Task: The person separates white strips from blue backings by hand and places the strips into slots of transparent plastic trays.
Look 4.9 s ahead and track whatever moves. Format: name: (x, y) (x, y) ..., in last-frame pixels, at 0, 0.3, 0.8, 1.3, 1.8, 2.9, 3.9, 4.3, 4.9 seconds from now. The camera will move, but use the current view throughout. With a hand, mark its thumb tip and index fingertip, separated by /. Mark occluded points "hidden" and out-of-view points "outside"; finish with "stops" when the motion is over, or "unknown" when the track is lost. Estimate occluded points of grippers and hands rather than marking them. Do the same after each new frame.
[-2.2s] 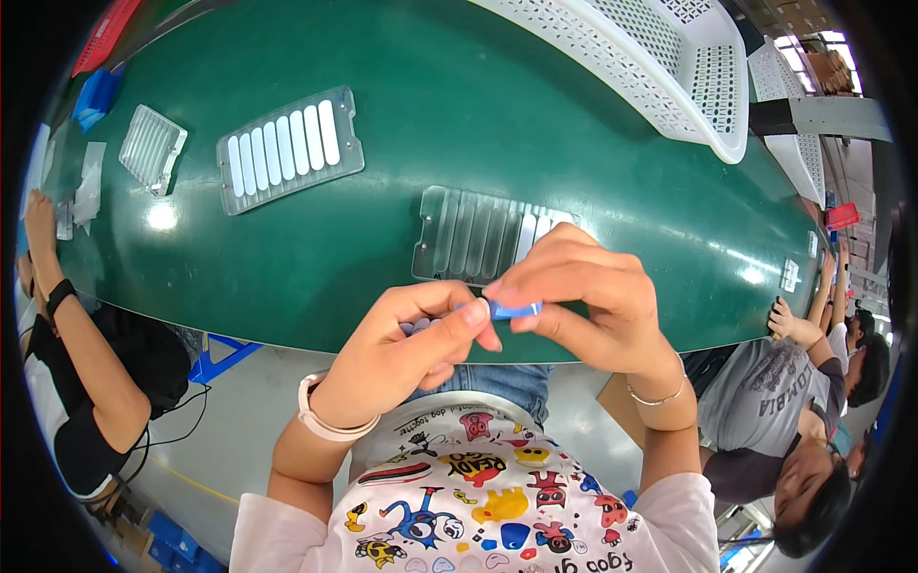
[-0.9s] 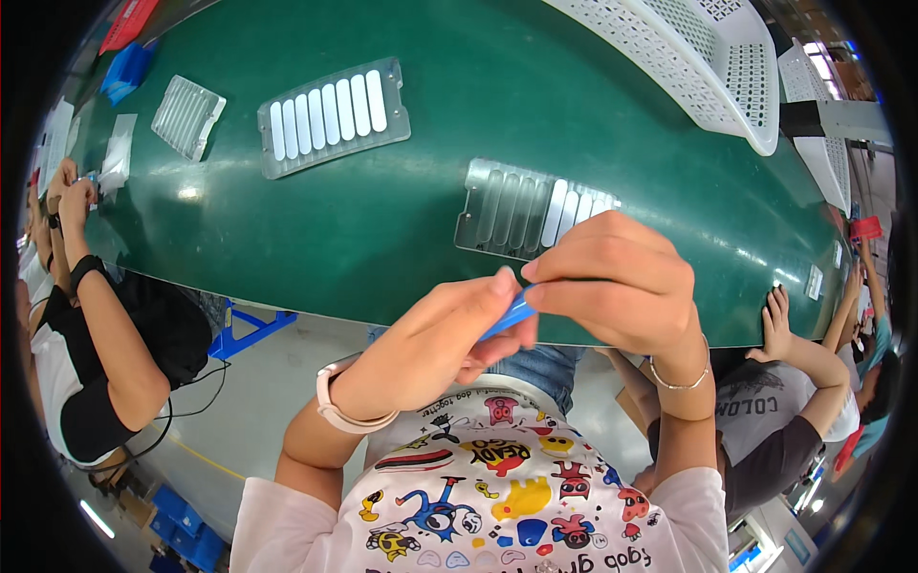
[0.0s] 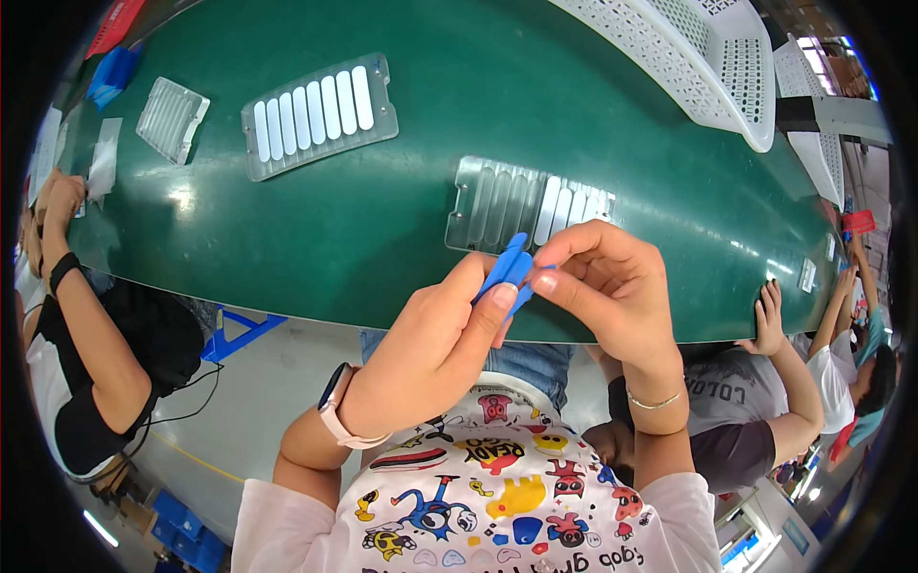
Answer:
bunch of blue-backed strips: (508, 272) (512, 278) (474, 255) (458, 249) (453, 246) (452, 252) (475, 270) (469, 267) (438, 249)
white strip with blue backing: hidden hidden (545, 221) (525, 220) (517, 226) stops
white strip with blue backing: hidden hidden hidden hidden (530, 219) (507, 210) stops
left hand: (512, 290)/(516, 294) (511, 295)/(509, 302) (476, 275)/(493, 278) (468, 266)/(475, 272) (453, 257)/(483, 261) (461, 268)/(461, 272) (464, 278)/(490, 284) (460, 272)/(494, 276) (433, 264)/(469, 263)
right hand: (539, 285)/(530, 255) (547, 277)/(536, 251) (565, 195)/(565, 185) (540, 198)/(542, 174) (556, 200)/(559, 187) (535, 204)/(528, 174) (530, 266)/(524, 243) (524, 272)/(521, 252) (524, 166)/(531, 158)

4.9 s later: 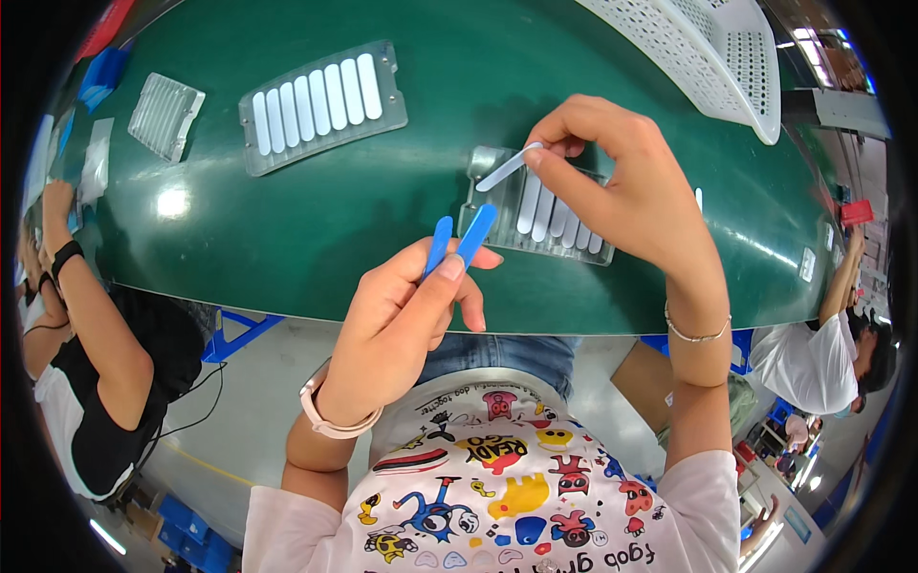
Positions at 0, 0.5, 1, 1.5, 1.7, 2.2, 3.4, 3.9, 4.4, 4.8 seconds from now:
clear slotted plastic tray: (539, 208) (539, 208) (539, 208) (539, 208) (539, 208) (539, 208) (539, 208) (549, 209) (535, 198) (373, 65)
bunch of blue-backed strips: (458, 241) (450, 233) (441, 232) (453, 233) (450, 240) (451, 250) (444, 256) (512, 270) (390, 248) (252, 242)
white strip with blue backing: (544, 212) (544, 212) (544, 212) (544, 212) (544, 212) (544, 212) (544, 212) (546, 207) (454, 129) (378, 77)
white strip with blue backing: (528, 206) (528, 206) (528, 206) (528, 206) (528, 206) (528, 206) (528, 206) (529, 202) (436, 123) (361, 72)
white strip with blue backing: (509, 168) (509, 193) (519, 199) hidden hidden hidden (514, 200) (508, 198) (420, 122) (348, 70)
white strip with blue backing: hidden hidden hidden hidden (478, 239) (478, 248) (498, 195) (496, 194) (400, 112) (330, 61)
left hand: (454, 257)/(488, 255) (446, 249)/(480, 252) (436, 251)/(471, 254) (445, 247)/(484, 250) (441, 248)/(487, 246) (447, 253)/(485, 258) (461, 268)/(464, 233) (492, 286)/(525, 235) (412, 253)/(427, 220) (264, 250)/(303, 254)
right hand: (544, 154)/(550, 146) (541, 176)/(574, 174) (553, 170)/(593, 144) (502, 216)/(484, 191) (505, 242)/(480, 224) (510, 243)/(499, 219) (546, 181)/(553, 140) (553, 281)/(570, 218) (507, 257)/(495, 180) (354, 116)/(350, 45)

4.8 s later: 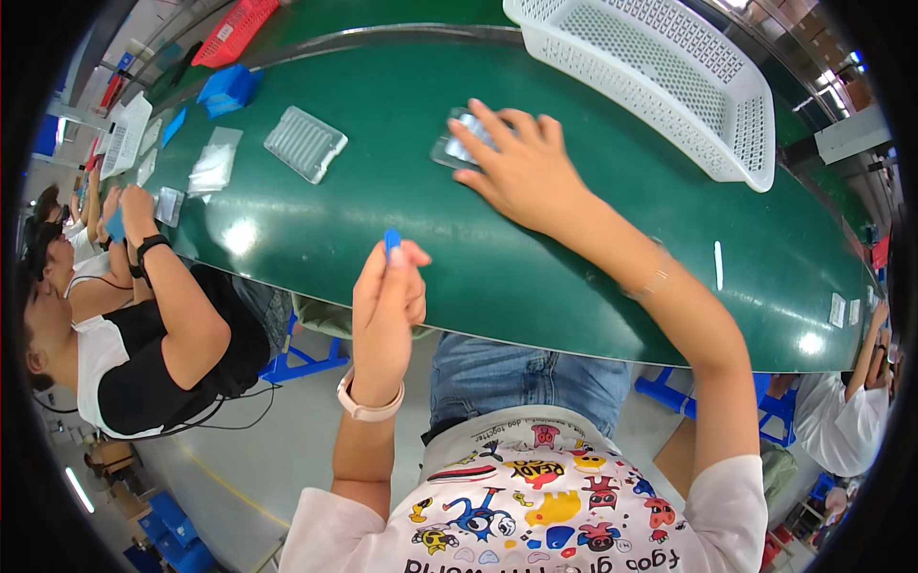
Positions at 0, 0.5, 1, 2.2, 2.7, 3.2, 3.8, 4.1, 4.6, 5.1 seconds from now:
clear slotted plastic tray: (480, 143) (432, 115) stops
clear slotted plastic tray: (306, 143) (335, 187) (617, 222) (622, 257) stops
bunch of blue-backed strips: (392, 244) (393, 289) (567, 306) (564, 223) (588, 290) (579, 275) (586, 295) (593, 302) (622, 304) (605, 317)
white strip with blue backing: (488, 154) (431, 111) stops
white strip with blue backing: (476, 148) (421, 105) stops
white strip with blue backing: (465, 144) (411, 99) stops
white strip with blue backing: (453, 135) (401, 93) stops
white strip with blue backing: hidden hidden hidden (698, 322) (664, 285) (664, 284) (659, 273) stops
left hand: (401, 250)/(426, 262) (394, 295)/(411, 281) (572, 312)/(576, 297) (570, 241)/(587, 226) (573, 288)/(600, 269) (577, 278)/(586, 267) (582, 297)/(588, 287) (597, 307)/(589, 299) (621, 315)/(622, 305) (587, 301)/(628, 284)
right hand: (465, 178)/(466, 126) (367, 232)/(347, 191) (622, 315)/(630, 264) (684, 308)/(703, 299) (671, 284)/(668, 266) (679, 290)/(680, 282) (668, 262)/(667, 200) (668, 274)/(658, 220) (639, 304)/(644, 284) (651, 341)/(660, 337)

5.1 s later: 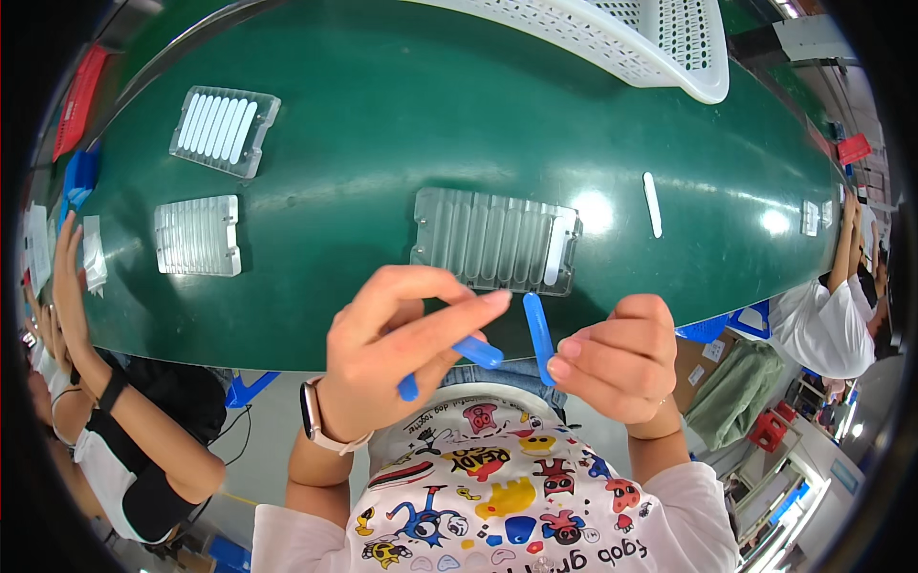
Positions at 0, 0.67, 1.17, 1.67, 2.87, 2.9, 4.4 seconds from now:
bunch of blue-backed strips: (466, 351) (465, 286) (479, 308) (496, 335) (483, 310) (483, 308) hidden
white strip with blue backing: (539, 338) (552, 242) (542, 224) hidden (537, 248) stops
white strip with blue backing: (653, 205) (653, 205) (653, 205) (653, 205) (653, 205) (653, 205) (644, 227)
left hand: (441, 325)/(491, 299) (454, 298)/(472, 247) (454, 316)/(448, 301) (453, 334)/(463, 326) (479, 316)/(458, 243) (475, 316)/(453, 246) (487, 340)/(505, 282)
right hand: (549, 355)/(552, 364) (574, 255)/(561, 240) (551, 234)/(560, 193) (536, 309)/(525, 265) (535, 233)/(536, 199) (533, 237)/(533, 204) (618, 284)/(635, 249)

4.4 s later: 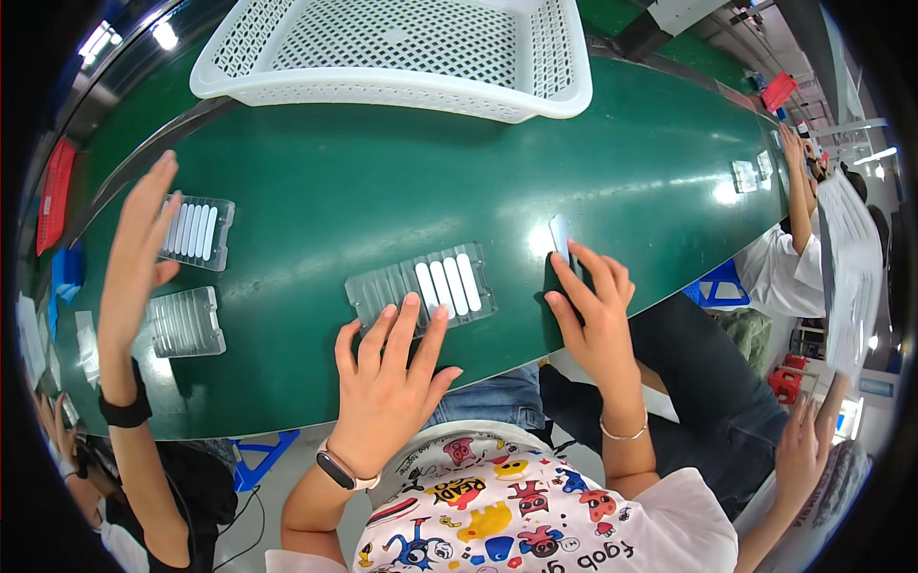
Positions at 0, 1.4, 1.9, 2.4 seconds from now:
white strip with blue backing: (559, 241) (395, 329) (341, 340) (327, 339)
white strip with blue backing: hidden (436, 326) (436, 345) (416, 351)
left hand: (445, 373)/(443, 318) (418, 327)/(413, 312) (346, 342)/(359, 324) (334, 343)/(345, 318)
right hand: (551, 298)/(557, 263) (451, 346)/(448, 326) (462, 384)/(469, 386) (441, 376)/(439, 373)

